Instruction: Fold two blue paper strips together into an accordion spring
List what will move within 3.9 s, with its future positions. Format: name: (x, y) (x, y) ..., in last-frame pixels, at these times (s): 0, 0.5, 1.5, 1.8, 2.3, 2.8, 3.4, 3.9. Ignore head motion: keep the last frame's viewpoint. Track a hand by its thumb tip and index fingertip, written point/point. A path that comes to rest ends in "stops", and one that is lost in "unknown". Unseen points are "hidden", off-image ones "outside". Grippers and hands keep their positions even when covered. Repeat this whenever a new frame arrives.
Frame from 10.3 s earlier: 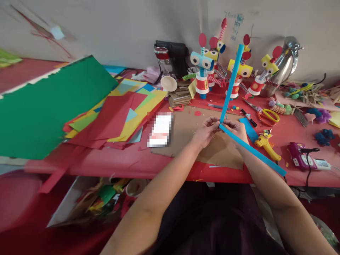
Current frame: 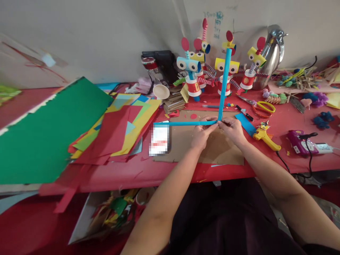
right hand: (215, 120)/(219, 129) (214, 122)/(214, 128) (216, 121)/(217, 124) (214, 123)/(216, 125) (214, 126)/(212, 126) (214, 122)/(212, 123) (215, 121)/(214, 126) (212, 125)/(213, 123)

